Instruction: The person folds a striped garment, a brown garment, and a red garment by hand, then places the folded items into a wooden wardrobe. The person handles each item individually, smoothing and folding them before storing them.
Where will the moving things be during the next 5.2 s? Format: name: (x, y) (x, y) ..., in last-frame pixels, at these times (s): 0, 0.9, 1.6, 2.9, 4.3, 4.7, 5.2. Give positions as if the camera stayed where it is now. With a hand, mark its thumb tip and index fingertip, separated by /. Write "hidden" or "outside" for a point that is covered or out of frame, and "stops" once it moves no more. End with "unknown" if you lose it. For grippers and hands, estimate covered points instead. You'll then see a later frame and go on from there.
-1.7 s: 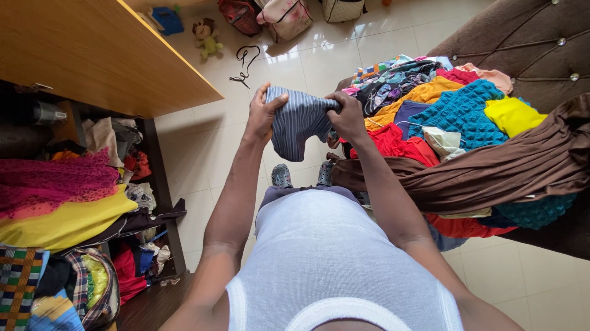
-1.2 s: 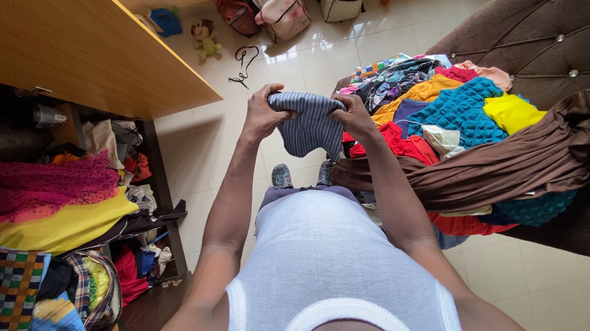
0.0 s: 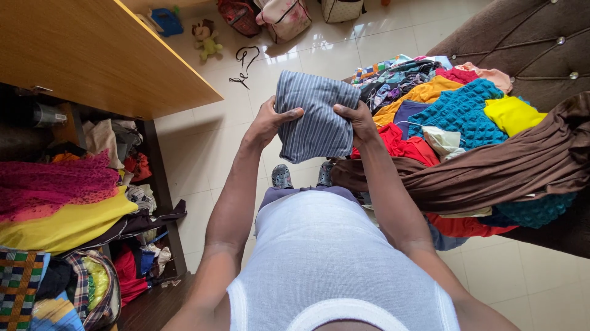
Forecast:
blue-grey striped garment: (316, 116) (315, 142) (318, 124) (306, 129) (247, 209) (181, 229) (122, 229)
left hand: (301, 114)/(282, 96) (308, 133)/(314, 106) (306, 113)/(312, 107) (293, 110)/(301, 112) (221, 218)/(221, 213) (160, 248)/(159, 238) (133, 233)/(123, 243)
right hand: (337, 106)/(333, 97) (330, 123)/(323, 114) (321, 114)/(319, 106) (322, 103)/(307, 109) (234, 194)/(241, 200) (166, 217)/(173, 224) (111, 221)/(118, 224)

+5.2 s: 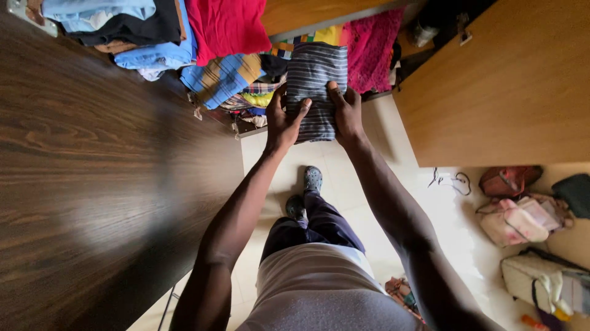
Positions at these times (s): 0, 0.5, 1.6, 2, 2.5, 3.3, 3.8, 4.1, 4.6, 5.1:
blue-grey striped garment: (316, 90) (288, 10) outside outside outside outside outside outside outside outside
left hand: (311, 102)/(295, 85) (288, 31)/(261, 2) (283, 17)/outside (285, 15)/outside (280, 5)/outside outside outside outside (273, 75)/(271, 45) (286, 108)/(295, 89)
right hand: (333, 83)/(324, 85) outside outside outside outside outside outside outside (275, 59)/(273, 37) (298, 108)/(302, 83)

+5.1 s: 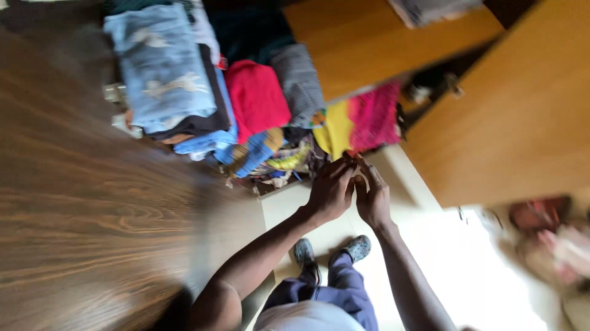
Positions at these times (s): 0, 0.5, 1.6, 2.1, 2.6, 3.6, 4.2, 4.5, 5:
left hand: (351, 183)/(355, 164) (403, 213)/(414, 199) outside outside outside outside outside outside outside
right hand: (360, 179)/(359, 157) (409, 219)/(424, 201) outside outside outside outside outside outside outside

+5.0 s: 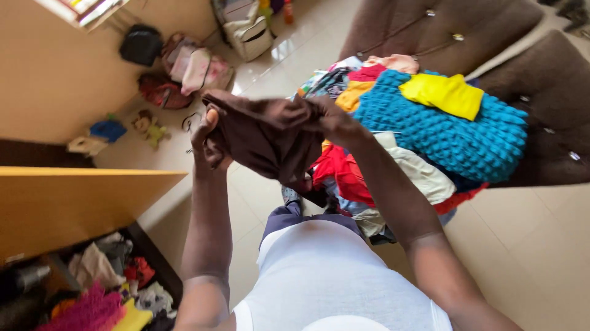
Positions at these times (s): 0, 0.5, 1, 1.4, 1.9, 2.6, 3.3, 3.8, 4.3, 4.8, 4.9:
long brown garment: (269, 140) (228, 106) (206, 96) (215, 96) (223, 78) (251, 28) (429, 52) (477, 122) (498, 157) (450, 133) (445, 133)
left hand: (216, 113)/(227, 110) (161, 111)/(158, 106) (111, 104)/(123, 105) (126, 116)/(132, 105) (160, 86)/(175, 68) (186, 83)/(195, 58) (365, 103)/(331, 44) (491, 197)/(470, 135) (525, 252)/(527, 208) (456, 214)/(461, 196) (449, 211)/(450, 199)
right hand: (300, 130)/(301, 122) (275, 42)/(274, 35) (268, 22)/(269, 23) (278, 37)/(288, 31) (273, 17)/(244, 21) outside (556, 20)/outside (558, 116)/(539, 103) (575, 159)/(557, 149) (565, 171)/(549, 165) (565, 171)/(547, 166)

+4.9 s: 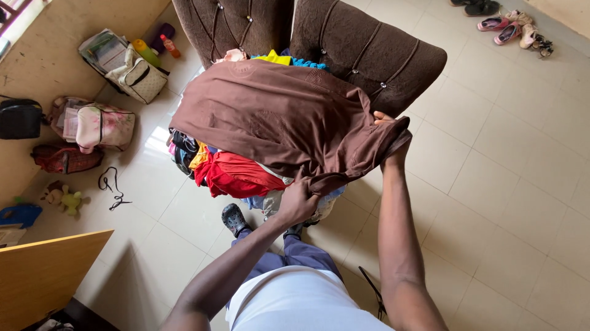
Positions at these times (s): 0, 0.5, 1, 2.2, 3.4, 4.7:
long brown garment: (286, 121) (266, 106) (262, 108) (276, 129) (204, 112) (221, 115)
left hand: (315, 191)/(316, 178) (311, 178)/(308, 168) (237, 138)/(232, 138) (201, 131)/(208, 130) (93, 130)/(90, 126) (134, 127)/(120, 128)
right hand: (391, 121)/(379, 121) (347, 128)/(336, 115) (266, 68)/(264, 58) (231, 87)/(240, 92) (136, 36)/(130, 31) (166, 41)/(153, 28)

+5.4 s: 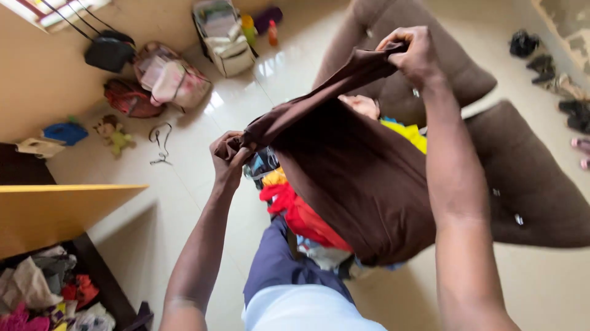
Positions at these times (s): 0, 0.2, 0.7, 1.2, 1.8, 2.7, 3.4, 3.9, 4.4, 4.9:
long brown garment: (346, 165) (364, 167) (373, 163) (396, 176) (368, 162) (374, 181) (386, 167) (375, 233) (243, 273) (135, 210)
left hand: (249, 149)/(246, 137) (277, 185)/(278, 176) (332, 225)/(329, 223) (364, 262)/(360, 253) (365, 222)/(366, 214) (300, 161)/(304, 160) (292, 153)/(303, 150) (251, 217)/(264, 215) (84, 271)/(94, 274) outside
right hand: (393, 55)/(380, 45) (427, 88)/(419, 88) (483, 145)/(483, 138) (526, 209)/(525, 213) (466, 178)/(459, 173) (366, 105)/(372, 100) (423, 109)/(420, 81) (511, 178)/(477, 166) (351, 189)/(351, 180) (260, 157)/(258, 150)

